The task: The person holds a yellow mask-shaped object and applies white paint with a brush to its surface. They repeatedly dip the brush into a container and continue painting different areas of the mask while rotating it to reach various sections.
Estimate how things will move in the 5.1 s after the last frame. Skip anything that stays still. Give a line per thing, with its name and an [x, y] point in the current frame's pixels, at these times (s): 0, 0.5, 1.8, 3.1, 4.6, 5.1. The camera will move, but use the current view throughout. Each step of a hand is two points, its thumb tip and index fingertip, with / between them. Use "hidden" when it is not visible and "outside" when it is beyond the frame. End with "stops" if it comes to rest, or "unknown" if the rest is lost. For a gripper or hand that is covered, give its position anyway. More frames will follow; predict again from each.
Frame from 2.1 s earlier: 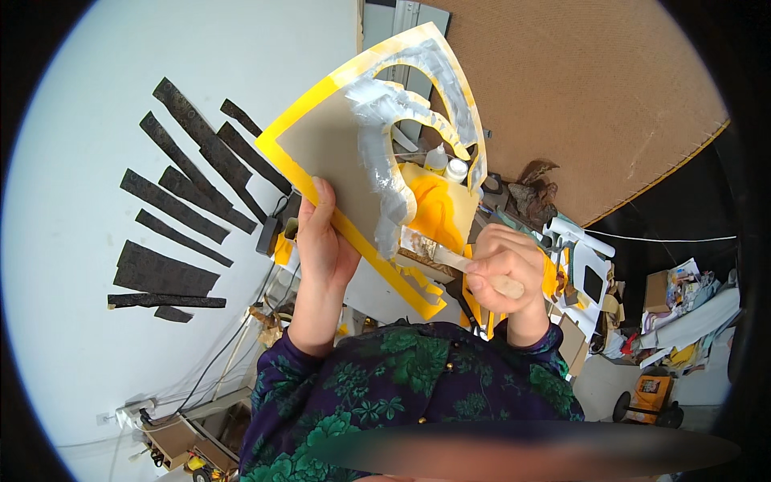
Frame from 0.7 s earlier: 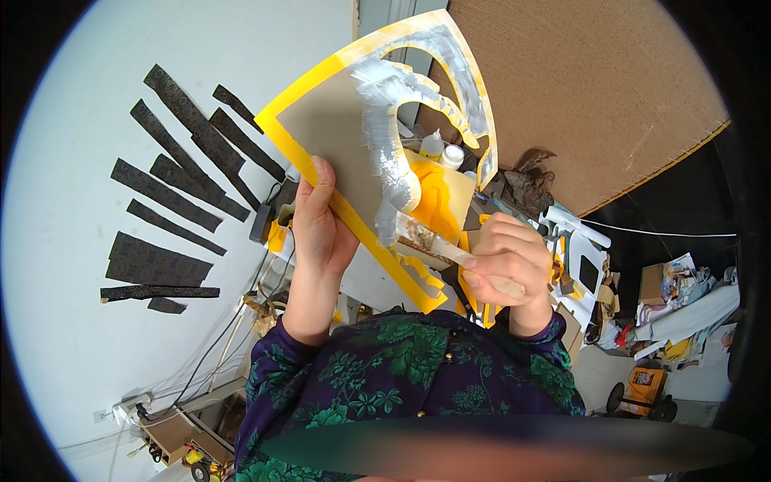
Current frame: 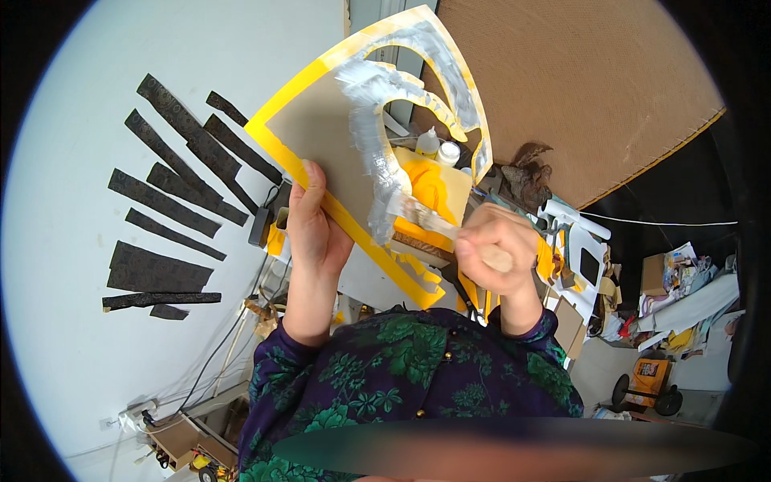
yellow-edged cardboard cutout: [352, 142] [356, 140] [359, 127] [363, 115] [221, 121] [255, 120]
wooden-handled paintbrush: [447, 230] [436, 258] [443, 233] [461, 229] [502, 182] [528, 195]
left hand: [305, 164]/[323, 144] [309, 159]/[331, 139] [313, 145]/[335, 125] [311, 130]/[328, 105] [231, 218]/[229, 171] [236, 184]/[246, 153]
right hand: [463, 241]/[476, 243] [455, 256]/[466, 255] [477, 213]/[465, 230] [505, 212]/[485, 225] [488, 235]/[468, 232] [516, 230]/[492, 223]

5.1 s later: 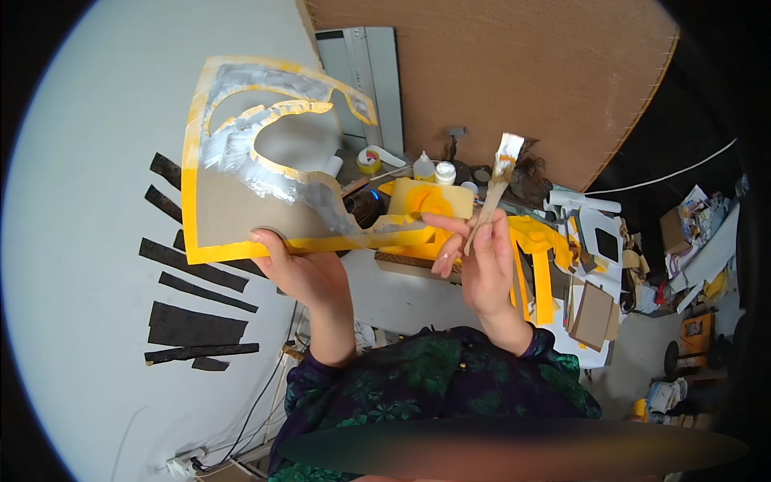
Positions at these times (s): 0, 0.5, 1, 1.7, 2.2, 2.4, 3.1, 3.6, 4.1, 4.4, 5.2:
yellow-edged cardboard cutout: [255, 183] [263, 179] [315, 163] [377, 218] [395, 236] [394, 238] [398, 244] stops
wooden-handled paintbrush: [495, 190] [496, 187] [380, 186] [513, 222] [516, 242] [511, 242] [443, 281] [430, 293] [428, 287] [425, 293] [457, 235]
left hand: [251, 236]/[255, 211] [261, 230]/[262, 206] [291, 218]/[299, 194] [350, 245]/[364, 236] [373, 245]/[385, 243] [374, 245]/[384, 245] [381, 288]/[396, 290] [399, 307]/[403, 308] stops
right hand: [492, 225]/[470, 224] [486, 217]/[475, 201] [408, 191]/[409, 183] [533, 240]/[531, 240] [533, 251]/[530, 253] [529, 249]/[526, 252] [455, 270]/[456, 273] [438, 282]/[438, 284] [439, 284]/[440, 284] [431, 288]/[430, 292] [464, 233]/[465, 234]

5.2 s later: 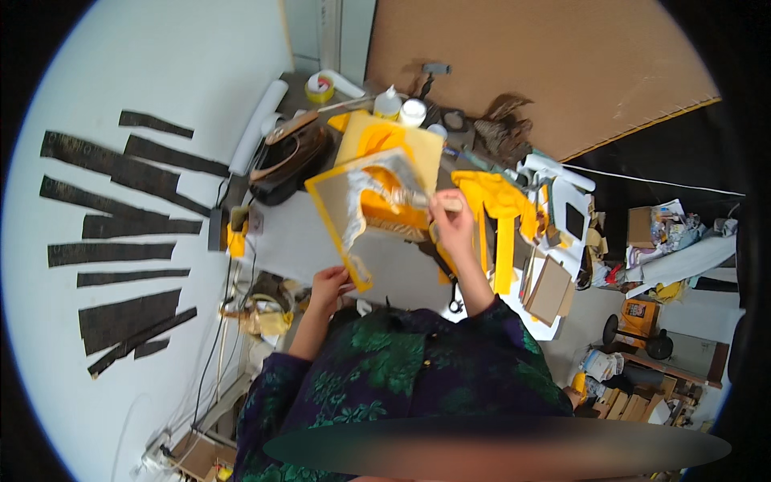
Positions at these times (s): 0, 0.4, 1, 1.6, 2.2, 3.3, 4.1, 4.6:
wooden-handled paintbrush: [424, 200] [429, 104] [426, 117] [383, 275] [392, 268] [391, 281] [376, 297] [389, 269]
right hand: [433, 199]/[434, 199] [427, 97]/[436, 103] [433, 110]/[441, 116] [387, 275]/[395, 275] [397, 267]/[401, 266] [393, 278]/[403, 279] [376, 299]/[390, 305] [398, 257]/[400, 260]

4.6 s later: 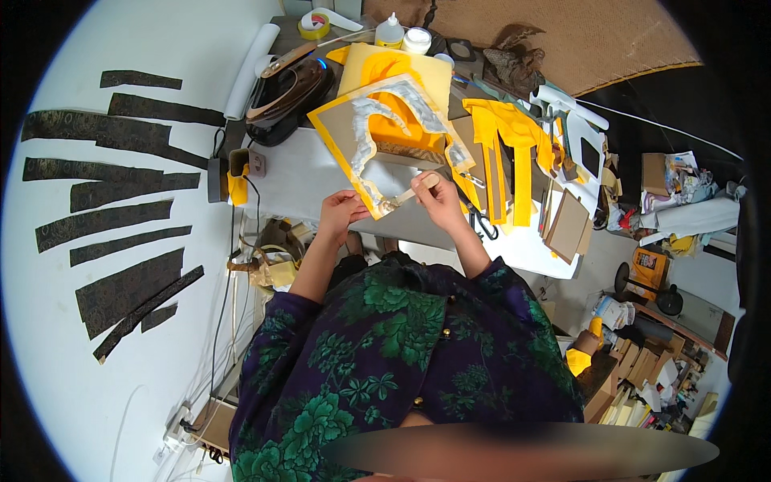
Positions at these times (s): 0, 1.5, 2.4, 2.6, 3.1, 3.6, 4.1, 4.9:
wooden-handled paintbrush: [406, 195] [399, 204] [407, 192] [407, 192] [409, 171] [397, 183] [390, 163] [387, 190]
right hand: [415, 182]/[417, 185] [402, 197]/[408, 202] [414, 184]/[419, 186] [413, 183]/[417, 185] [406, 188]/[408, 180] [386, 203]/[387, 189] [379, 181]/[382, 169] [388, 202]/[384, 202]

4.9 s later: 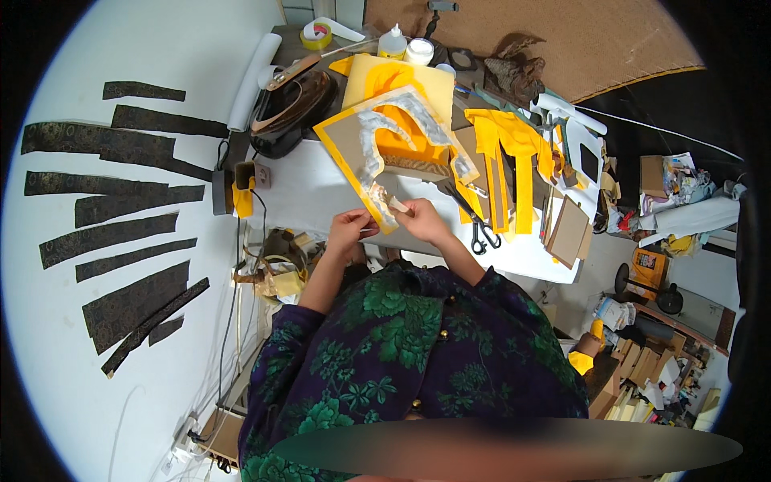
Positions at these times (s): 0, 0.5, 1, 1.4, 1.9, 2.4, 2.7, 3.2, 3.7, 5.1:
yellow-edged cardboard cutout: [363, 130] [361, 128] [363, 130] [366, 138] [387, 130] [433, 91] [438, 88] [448, 93] [347, 74] [303, 71]
wooden-handled paintbrush: [393, 202] [404, 200] [470, 204] [491, 220] [528, 235] [578, 222] [557, 192] [497, 174] [630, 141] [393, 112]
left hand: [367, 212]/[373, 212] [370, 214]/[374, 212] [321, 149]/[317, 144] [340, 130]/[330, 119] [356, 138]/[362, 127] [407, 135]/[412, 110] [437, 161]/[438, 117] [451, 185]/[452, 126] [358, 159]/[341, 116] [359, 148]/[341, 115]
right hand: [394, 214]/[390, 214] [399, 215]/[392, 202] [448, 208]/[445, 212] [498, 226]/[488, 226] [510, 227]/[508, 237] [579, 239]/[582, 231] [551, 229]/[569, 215] [497, 230]/[507, 206] [637, 176]/[639, 173] [429, 134]/[435, 118]

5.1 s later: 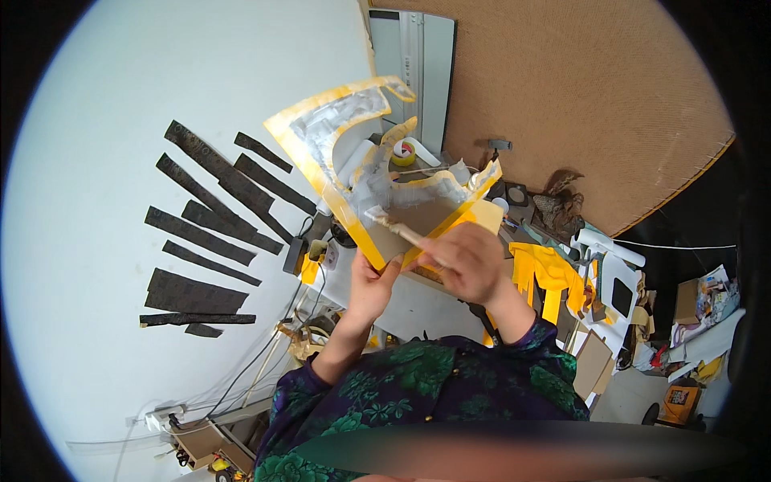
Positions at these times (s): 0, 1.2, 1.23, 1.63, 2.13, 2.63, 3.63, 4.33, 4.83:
yellow-edged cardboard cutout: [373, 193] [352, 194] [353, 194] [331, 195] [315, 202] [308, 198] [314, 232] [328, 218] [313, 220]
wooden-handled paintbrush: [410, 235] [361, 293] [360, 300] [378, 260] [355, 299] [426, 217] [484, 181] [428, 224] [387, 281]
left hand: [398, 256]/[390, 230] [376, 269]/[377, 260] [376, 269]/[376, 259] [369, 274]/[366, 256] [357, 275]/[351, 253] [358, 270]/[347, 246] [346, 287]/[330, 263] [382, 281]/[374, 246] [376, 289]/[371, 261]
right hand: [432, 253]/[430, 243] [396, 305]/[383, 297] [398, 308]/[386, 300] [399, 293]/[389, 284] [396, 299]/[388, 292] [435, 250]/[437, 247] [493, 169]/[496, 173] [447, 240]/[445, 232] [422, 274]/[416, 268]

